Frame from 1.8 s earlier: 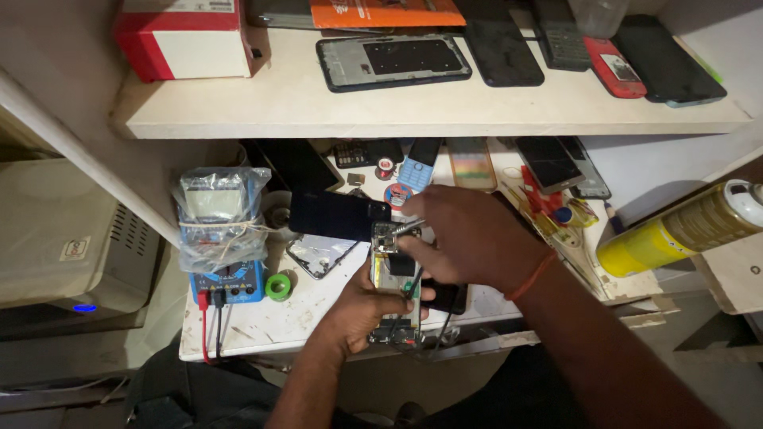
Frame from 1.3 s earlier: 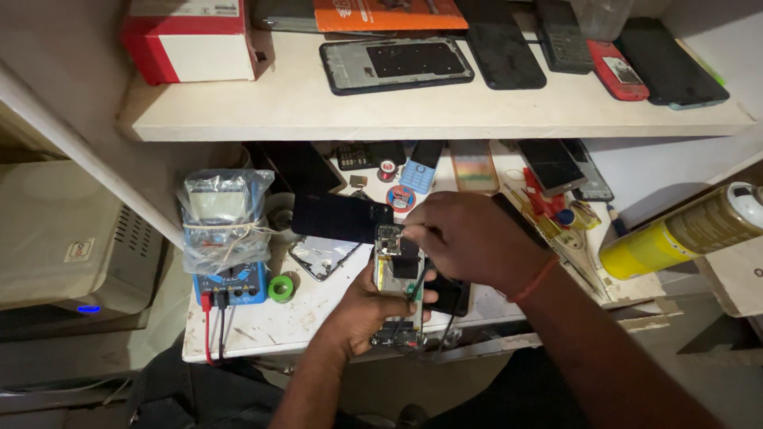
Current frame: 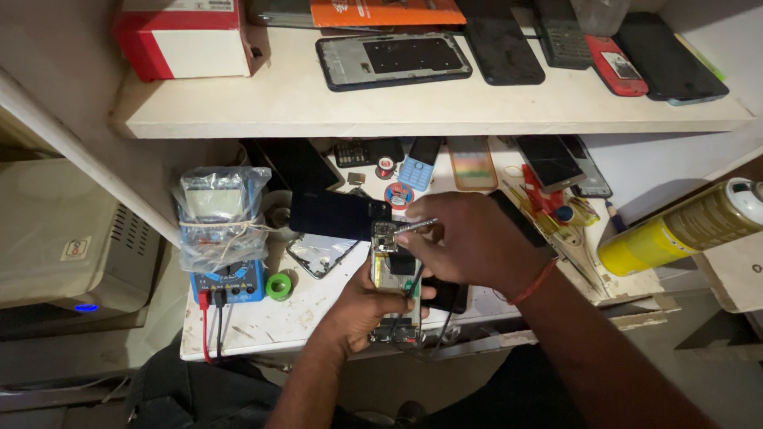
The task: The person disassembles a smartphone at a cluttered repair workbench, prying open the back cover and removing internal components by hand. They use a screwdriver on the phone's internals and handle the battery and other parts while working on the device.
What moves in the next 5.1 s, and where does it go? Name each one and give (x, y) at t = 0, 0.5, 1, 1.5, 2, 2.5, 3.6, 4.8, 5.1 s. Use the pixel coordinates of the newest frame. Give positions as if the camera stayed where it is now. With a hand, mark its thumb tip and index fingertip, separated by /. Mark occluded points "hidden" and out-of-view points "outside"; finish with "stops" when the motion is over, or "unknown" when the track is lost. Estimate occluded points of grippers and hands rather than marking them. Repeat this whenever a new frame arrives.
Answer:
thin metal screwdriver: (417, 224) (423, 222) (428, 223) (513, 237) (475, 227) hidden hidden hidden hidden
small black motherboard cover plate: (403, 247) (405, 244) (406, 244) (404, 241) (400, 242) (402, 241) (404, 237) (407, 230) (425, 205)
right hand: (409, 242)/(411, 224) (407, 230)/(411, 226) (414, 231)/(416, 223) (504, 234)/(511, 225) (473, 229)/(472, 218) (466, 243)/(468, 235) (396, 270)/(398, 252) (413, 231)/(419, 223) (440, 202)/(442, 202)

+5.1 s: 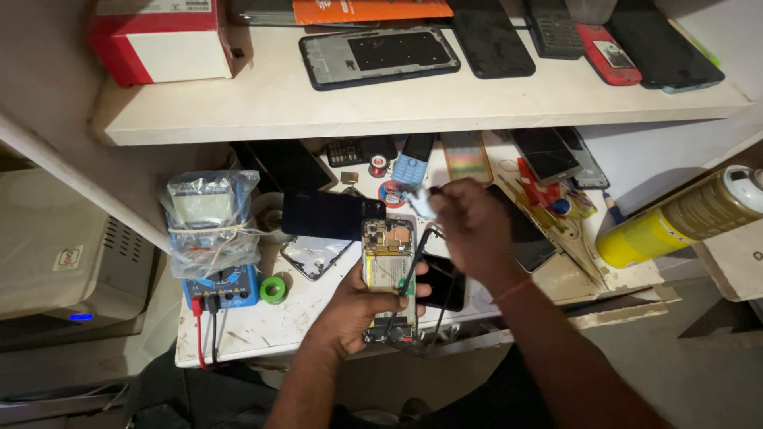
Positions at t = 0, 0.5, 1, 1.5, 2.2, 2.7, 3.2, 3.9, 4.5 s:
opened smartphone with exposed battery: (389, 280) (389, 280) (387, 281) (392, 280) (390, 279) (378, 275) stops
black plastic phone rim frame: (427, 288) (427, 288) (424, 300) (429, 300) (427, 300) (418, 281) (453, 269) (531, 212) (531, 216)
small black motherboard cover plate: (420, 203) (506, 206) stops
left hand: (402, 305)/(406, 250) (401, 305)/(407, 251) (402, 302)/(400, 258) (409, 302)/(412, 256) (409, 303)/(411, 255) (392, 293)/(392, 241) (383, 291)/(390, 240) (364, 279)/(392, 240) (374, 276)/(394, 236)
right hand: (435, 198)/(438, 199) (518, 194)/(525, 191) (381, 254)/(386, 245) (386, 255)/(389, 249) (389, 253)/(394, 248) (439, 311)/(438, 313) (466, 299)/(456, 295) (556, 222)/(558, 217) (405, 330)/(405, 311)

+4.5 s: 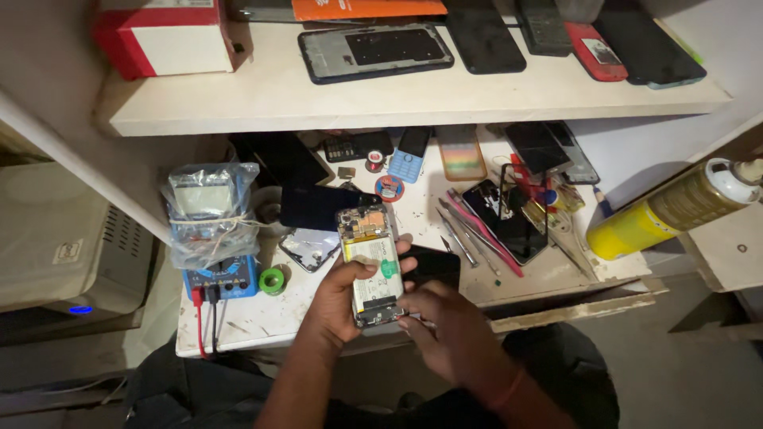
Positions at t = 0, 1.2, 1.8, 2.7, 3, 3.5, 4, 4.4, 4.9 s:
left hand: (371, 269)/(390, 231) (383, 277)/(393, 239) stops
right hand: (401, 322)/(401, 303) (418, 323)/(411, 306) (416, 325)/(408, 307) (419, 326)/(405, 302) (408, 325)/(404, 308) (407, 321)/(407, 306) (395, 324)/(391, 309) stops

